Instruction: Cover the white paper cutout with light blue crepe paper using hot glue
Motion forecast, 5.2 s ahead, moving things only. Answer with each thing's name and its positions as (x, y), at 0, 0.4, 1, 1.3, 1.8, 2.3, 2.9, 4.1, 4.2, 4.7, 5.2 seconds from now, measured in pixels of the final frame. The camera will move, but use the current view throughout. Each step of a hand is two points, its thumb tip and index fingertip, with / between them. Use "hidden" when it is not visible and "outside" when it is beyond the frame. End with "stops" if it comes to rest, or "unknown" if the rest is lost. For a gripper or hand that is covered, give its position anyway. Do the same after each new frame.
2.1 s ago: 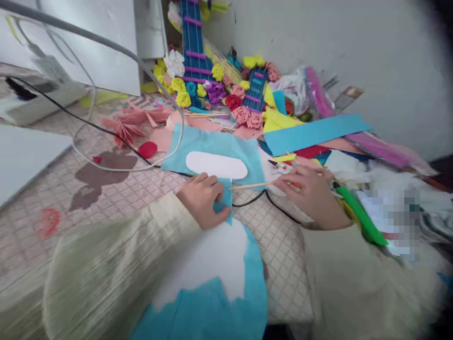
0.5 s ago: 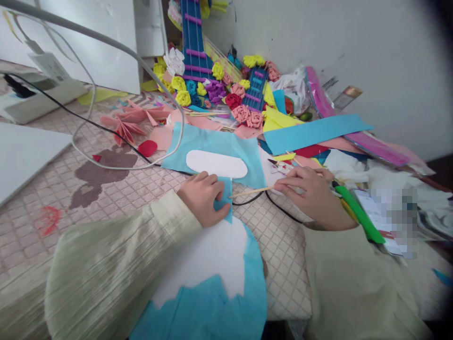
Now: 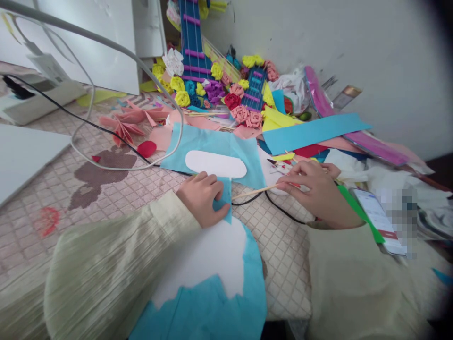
white guitar-shaped cutout with light blue crepe paper: (216, 225) (216, 225) (216, 225) (216, 225) (216, 225) (216, 225) (216, 225) (211, 230) (211, 230) (218, 226) (231, 220)
thin wooden stick: (268, 188) (268, 188) (268, 182) (267, 181) (265, 187) (270, 176) (364, 224) (359, 219) stops
white hot glue gun: (282, 170) (282, 170) (282, 170) (282, 170) (282, 170) (282, 170) (282, 170) hidden hidden (417, 145) (372, 152)
left hand: (226, 205)/(217, 202) (225, 205)/(217, 202) (225, 204)/(217, 202) (225, 205)/(217, 202) (225, 204)/(217, 202) (225, 205)/(216, 202) (220, 202)/(229, 191) (202, 188)/(197, 185) (203, 189)/(197, 187) unknown
right hand: (278, 183)/(278, 185) (279, 183)/(278, 184) (279, 180)/(279, 180) (278, 179)/(278, 180) (276, 185)/(277, 186) (292, 177)/(290, 176) (383, 255)/(374, 245) unknown

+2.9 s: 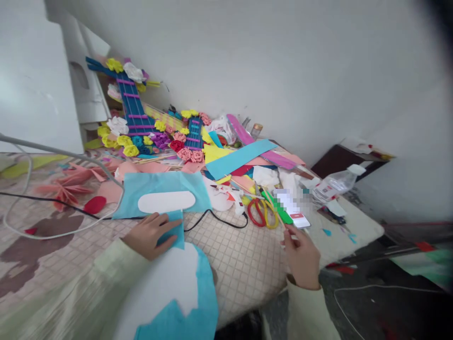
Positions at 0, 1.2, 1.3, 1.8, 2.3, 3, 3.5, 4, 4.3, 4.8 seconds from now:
white guitar-shaped cutout with light blue crepe paper: (173, 250) (169, 257) (169, 257) (167, 252) (164, 246) (165, 253) (159, 256) (130, 254) (150, 256) (176, 259)
white hot glue gun: (231, 196) hidden hidden (270, 166) (258, 172) (246, 178) (221, 200) (216, 195) (222, 208) hidden
left hand: (173, 235)/(181, 223) (158, 227)/(153, 226) (159, 227)/(153, 228) unknown

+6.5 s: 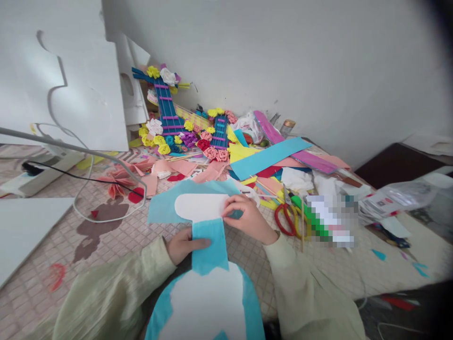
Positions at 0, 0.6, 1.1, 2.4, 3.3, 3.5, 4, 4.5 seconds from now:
white guitar-shaped cutout with light blue crepe paper: (210, 262) (208, 259) (207, 261) (207, 259) (194, 249) (193, 248) (192, 248) (190, 245)
white hot glue gun: (250, 205) (250, 205) (250, 205) (250, 205) (250, 205) (249, 202) (275, 195) (221, 213)
left hand: (214, 243)/(215, 242) (212, 237)/(215, 232) (211, 240)/(214, 236) (211, 239)/(213, 236) (196, 222)/(199, 215) stops
right hand: (225, 218)/(224, 219) (227, 219)/(222, 212) (228, 216)/(227, 214) (249, 208)/(233, 210) (254, 197)/(257, 200) (244, 203)/(254, 208) (274, 197)/(269, 196) (245, 226)/(242, 221)

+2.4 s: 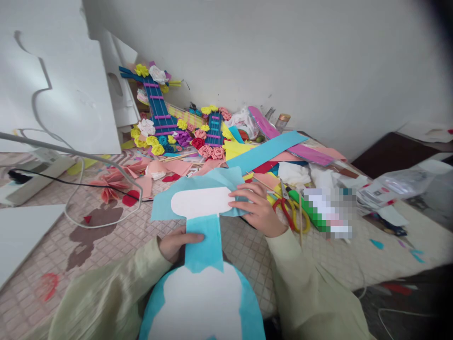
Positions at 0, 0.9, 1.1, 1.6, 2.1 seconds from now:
white guitar-shaped cutout with light blue crepe paper: (204, 259) (190, 249) (189, 248) (188, 248) (186, 246)
white hot glue gun: hidden (246, 196) (244, 196) (284, 187) (249, 223)
left hand: (207, 239)/(209, 236) (191, 222)/(195, 214) stops
right hand: (245, 205)/(229, 208) (250, 193)/(254, 196) (240, 200)/(251, 205) (269, 193)/(264, 192) (242, 224)/(238, 218)

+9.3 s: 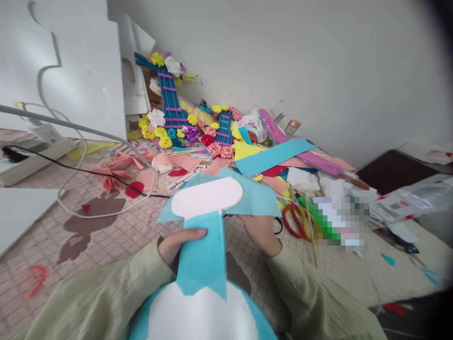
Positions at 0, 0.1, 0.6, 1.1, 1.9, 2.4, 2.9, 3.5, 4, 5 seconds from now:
white guitar-shaped cutout with light blue crepe paper: (202, 262) (203, 263) (203, 263) (208, 263) (207, 262) (208, 263) (213, 266) (214, 266) (216, 267) (219, 268)
left hand: (210, 233)/(215, 236) (210, 233)/(218, 232) (211, 233)/(218, 227) (212, 232)/(218, 219) (213, 234)/(218, 220) (216, 236)/(219, 221) (219, 242)/(222, 231) (219, 243)/(225, 230) (222, 248)/(225, 237) (225, 252)/(227, 251)
right hand: (233, 204)/(231, 193) (232, 205)/(231, 205) (226, 211)/(229, 218) (227, 212)/(224, 217) (232, 211)/(231, 217) (234, 209)/(240, 223) (234, 213)/(241, 227) (234, 215)/(240, 231) (245, 206)/(242, 212) (255, 203)/(237, 206)

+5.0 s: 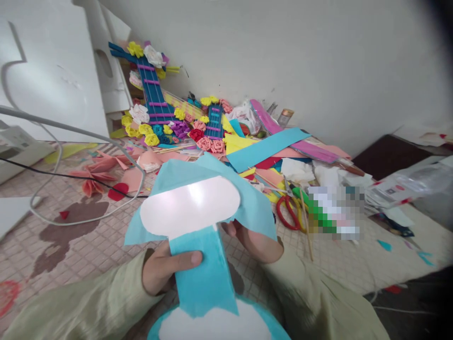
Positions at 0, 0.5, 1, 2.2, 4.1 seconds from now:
white guitar-shaped cutout with light blue crepe paper: (202, 272) (203, 268) (202, 262) (200, 262) (182, 273)
left hand: (207, 255)/(212, 253) (208, 253)/(209, 253) (208, 244)/(207, 243) (205, 245)/(205, 240) unknown
right hand: (242, 198)/(225, 203) (238, 212)/(232, 219) (230, 220)/(218, 206) (236, 215)/(232, 192) (222, 209)/(223, 211)

